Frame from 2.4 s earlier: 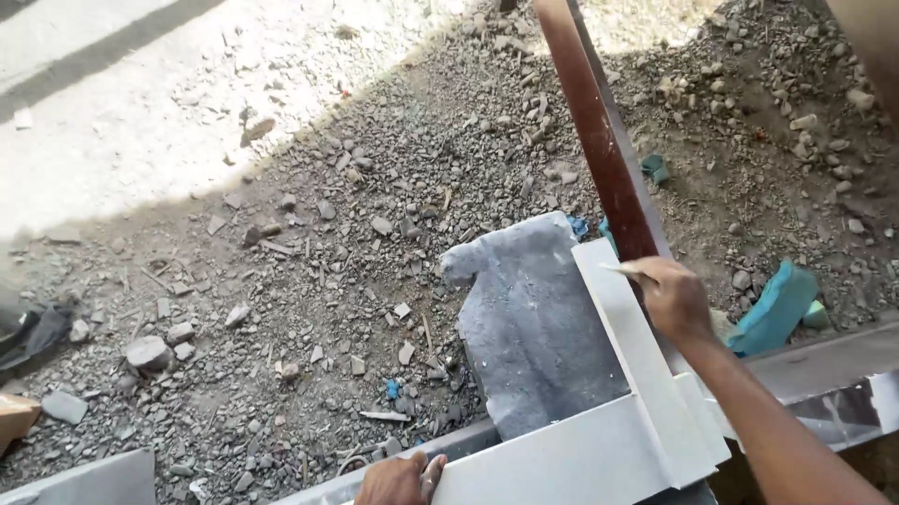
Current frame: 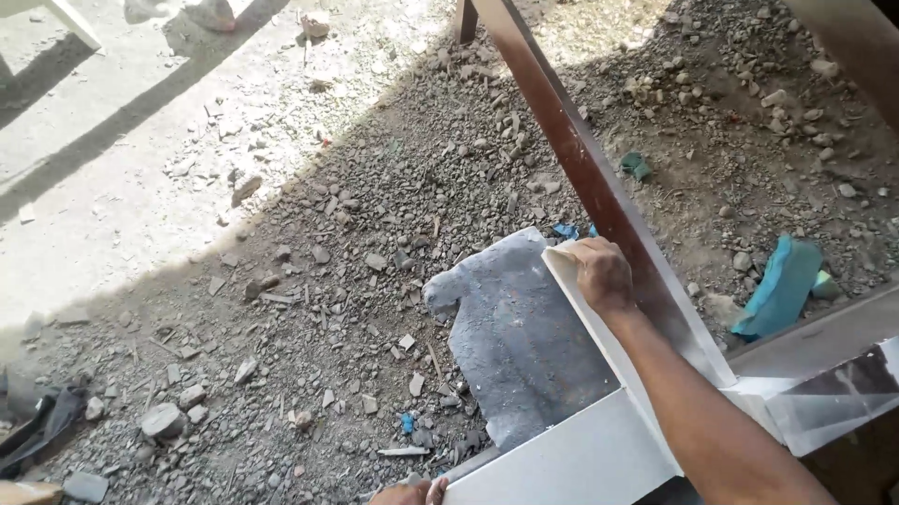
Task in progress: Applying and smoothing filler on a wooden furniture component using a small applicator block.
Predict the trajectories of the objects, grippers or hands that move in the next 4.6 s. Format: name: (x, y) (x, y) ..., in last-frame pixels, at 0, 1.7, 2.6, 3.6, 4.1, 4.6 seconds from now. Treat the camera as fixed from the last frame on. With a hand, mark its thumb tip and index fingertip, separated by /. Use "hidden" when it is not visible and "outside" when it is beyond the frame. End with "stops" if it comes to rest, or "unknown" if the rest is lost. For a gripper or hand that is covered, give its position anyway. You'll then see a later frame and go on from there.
small flat filler applicator: (562, 257) hidden outside outside outside outside
left hand: (450, 478)/(428, 498) outside outside unknown

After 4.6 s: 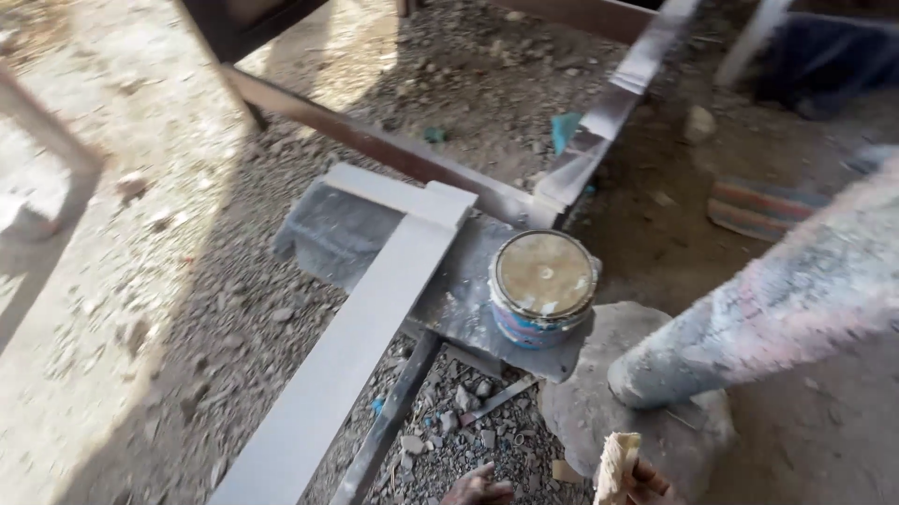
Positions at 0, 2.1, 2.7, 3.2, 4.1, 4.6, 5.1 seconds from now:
small flat filler applicator: (615, 469) hidden hidden (672, 132) (505, 127) (470, 174) (470, 177)
left hand: (472, 480)/(493, 473) outside (823, 231)/(829, 230) (681, 181)/(689, 190) (534, 174)/(535, 183) (507, 194)/(489, 204) (502, 207)/(484, 209)

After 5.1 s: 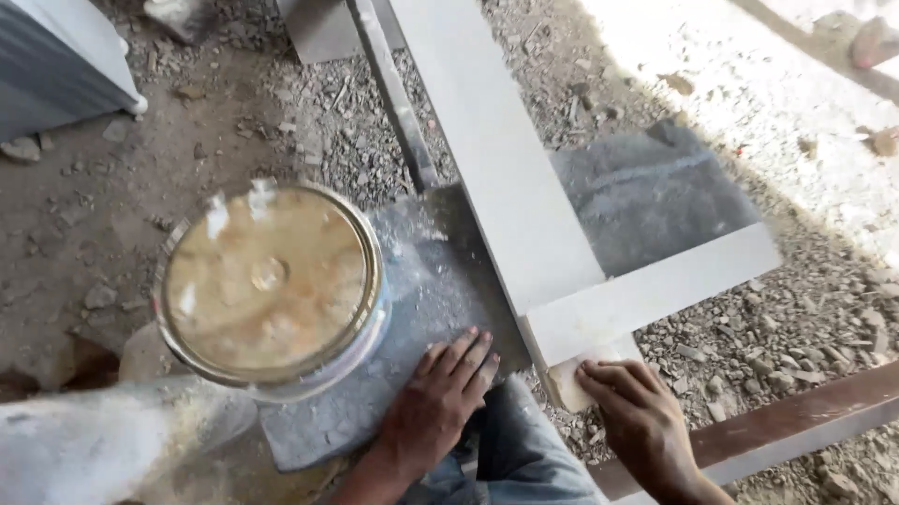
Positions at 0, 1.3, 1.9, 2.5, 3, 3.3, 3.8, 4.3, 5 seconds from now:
small flat filler applicator: (570, 384) (554, 370) (635, 404) (610, 373) (656, 353) (621, 346) (548, 377) (655, 392) (628, 362)
left hand: (483, 394)/(498, 357) (490, 381)/(500, 320) (449, 399)/(457, 342) (453, 399)/(463, 345) (455, 399)/(459, 345) (454, 397)/(462, 347) (451, 398)/(460, 343) (459, 392)/(461, 338) (456, 393)/(468, 342)
right hand: (599, 387)/(578, 375) (581, 386)/(566, 366) (650, 409)/(642, 407) (635, 372)/(615, 374) (672, 369)/(665, 362) (638, 360)/(628, 349) (571, 396)/(556, 378) (670, 394)/(663, 392) (654, 362)/(635, 361)

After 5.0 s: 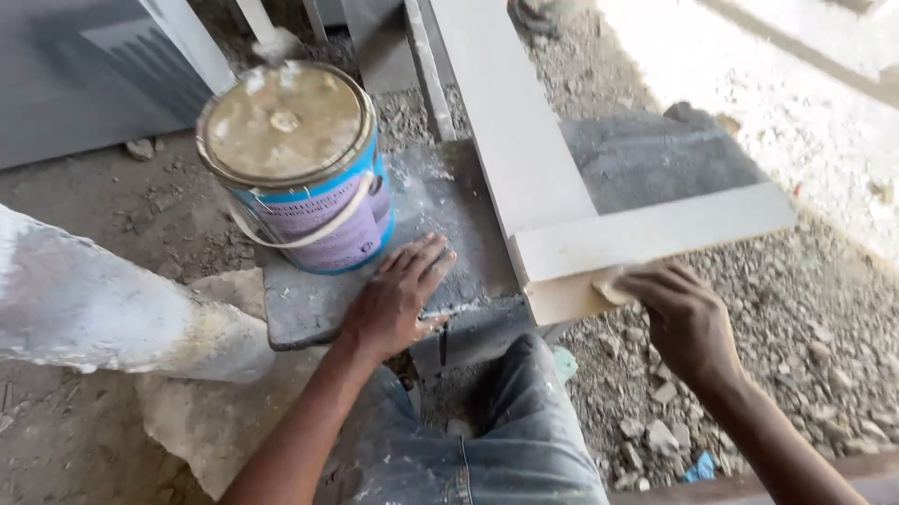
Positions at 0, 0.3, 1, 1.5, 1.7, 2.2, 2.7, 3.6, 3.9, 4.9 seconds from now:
small flat filler applicator: (611, 288) (637, 335) (583, 290) (594, 296) (569, 285) (563, 305) (530, 255) (562, 260) (588, 271) (574, 235)
right hand: (638, 287)/(618, 285) (651, 344)/(635, 330) (606, 285)/(586, 290) (616, 295)/(601, 296) (589, 279)/(571, 286) (583, 303)/(559, 302) (555, 252)/(535, 256) (594, 261)/(570, 263) (606, 264)/(582, 264) (595, 235)/(582, 235)

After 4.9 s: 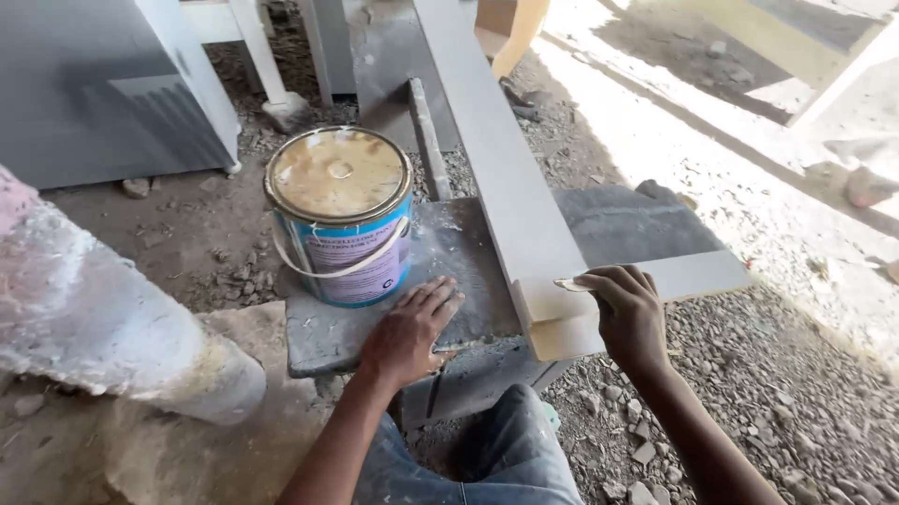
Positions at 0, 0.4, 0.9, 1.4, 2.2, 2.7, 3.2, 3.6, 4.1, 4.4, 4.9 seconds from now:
small flat filler applicator: (570, 285) (551, 330) (577, 283) (494, 312) (583, 301) (592, 278) (643, 265) (572, 263) (652, 274) (655, 287) (663, 292)
right hand: (588, 285)/(578, 285) (578, 336)/(557, 326) (593, 303)/(588, 302) (503, 326)/(491, 321) (594, 301)/(584, 305) (605, 280)/(595, 278) (649, 262)/(641, 269) (591, 284)/(576, 275) (666, 283)/(653, 269) (669, 293)/(661, 290) (672, 296)/(665, 290)

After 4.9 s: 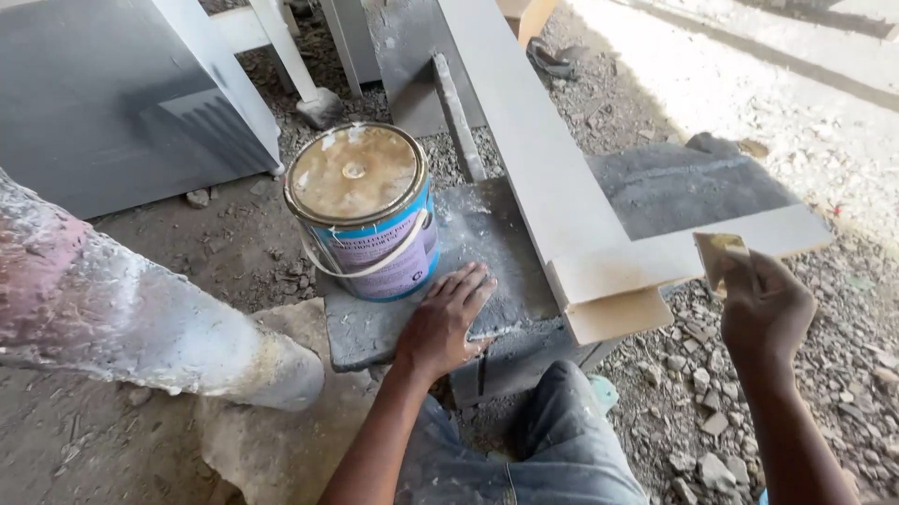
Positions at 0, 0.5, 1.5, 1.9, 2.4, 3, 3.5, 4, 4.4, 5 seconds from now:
small flat filler applicator: (721, 258) (724, 262) (751, 240) (718, 238) (685, 267) (662, 268) (630, 295) (651, 257) (583, 271) (649, 244)
right hand: (731, 263)/(722, 256) (734, 264)/(727, 262) (764, 227)/(745, 226) (719, 258)/(711, 232) (693, 267)/(668, 260) (675, 274)/(666, 262) (650, 299)/(636, 299) (664, 264)/(663, 268) (611, 289)/(596, 285) (661, 245)/(654, 237)

